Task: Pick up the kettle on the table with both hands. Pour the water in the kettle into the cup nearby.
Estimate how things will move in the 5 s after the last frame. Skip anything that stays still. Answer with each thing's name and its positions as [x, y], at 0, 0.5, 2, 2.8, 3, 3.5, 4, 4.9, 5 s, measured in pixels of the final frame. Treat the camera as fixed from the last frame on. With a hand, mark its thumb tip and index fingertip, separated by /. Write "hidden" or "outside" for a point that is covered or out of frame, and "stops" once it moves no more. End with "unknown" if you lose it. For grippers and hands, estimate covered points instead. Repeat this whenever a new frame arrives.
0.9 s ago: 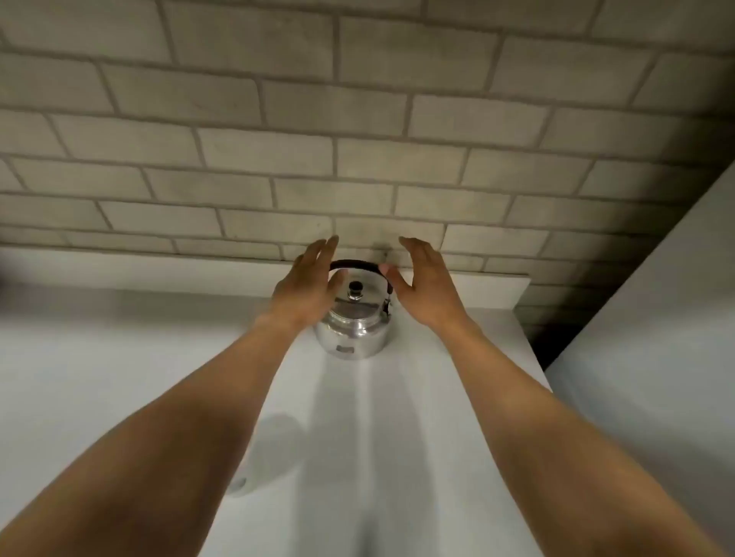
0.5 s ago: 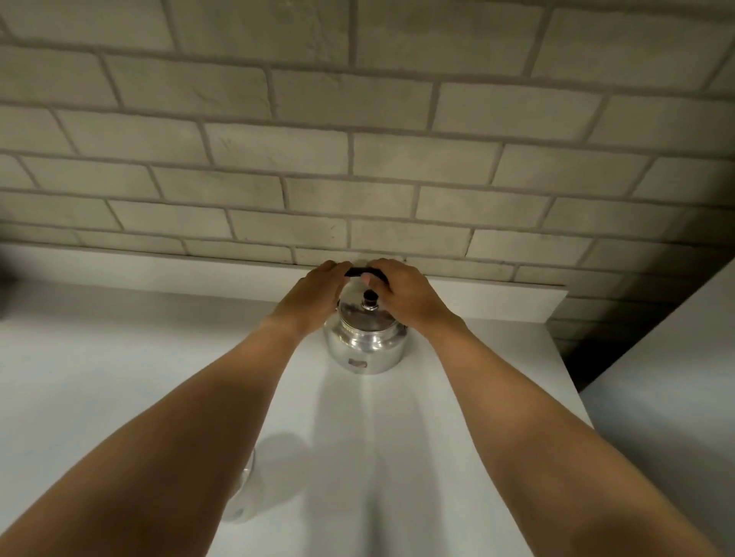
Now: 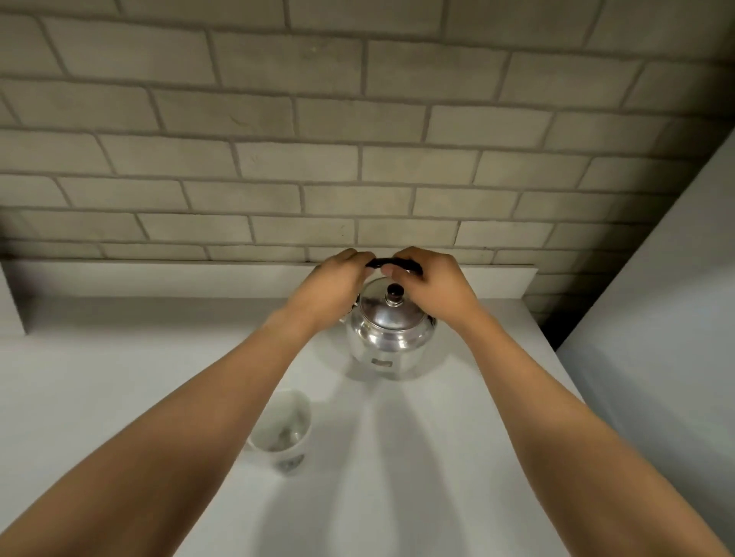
silver metal kettle with black handle: [390, 326] [410, 407] [388, 437] [386, 424] [388, 419] [387, 410] [383, 409] [379, 403] [378, 404]
left hand: [366, 267]/[370, 266] [390, 371]/[382, 329] [394, 426]/[353, 375] [385, 412]/[346, 368] [383, 409]/[344, 365] [382, 404]/[346, 359] [376, 405]/[344, 361] [370, 401]/[346, 359] [369, 400]/[347, 359]
right hand: [386, 267]/[389, 268] [407, 322]/[409, 319] [301, 366]/[314, 344] [275, 375]/[288, 354] [276, 371]/[297, 349] [273, 363]/[291, 342] [269, 362]/[289, 338] [269, 354]/[288, 332] [268, 354]/[287, 332]

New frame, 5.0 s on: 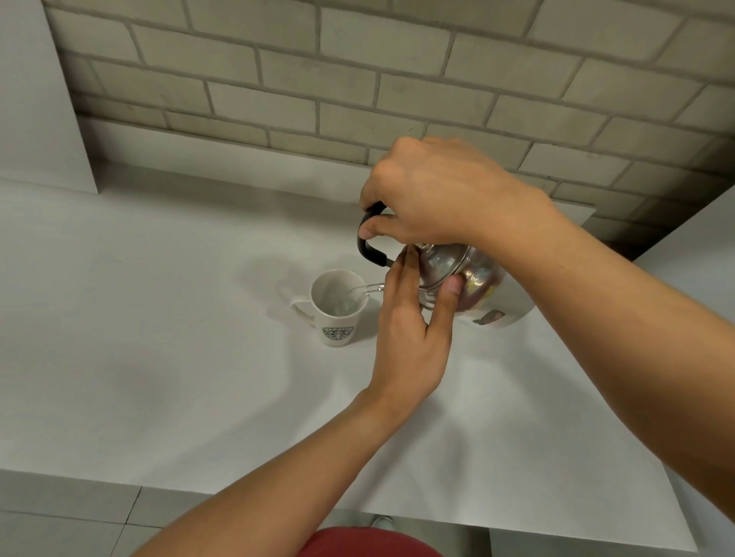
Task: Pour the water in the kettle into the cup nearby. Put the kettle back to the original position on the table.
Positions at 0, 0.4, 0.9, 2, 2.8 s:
silver metal kettle with black handle: [463, 271] [460, 274] [467, 287] [466, 296] [422, 218]
left hand: [448, 272]/[425, 239] [444, 275]/[422, 243] [457, 287]/[428, 247] [446, 234]/[460, 219] [401, 172]/[412, 163]
right hand: [360, 218]/[375, 204] [357, 221]/[374, 207] [374, 222]/[383, 211] [482, 236]/[479, 221] [461, 186]/[455, 188]

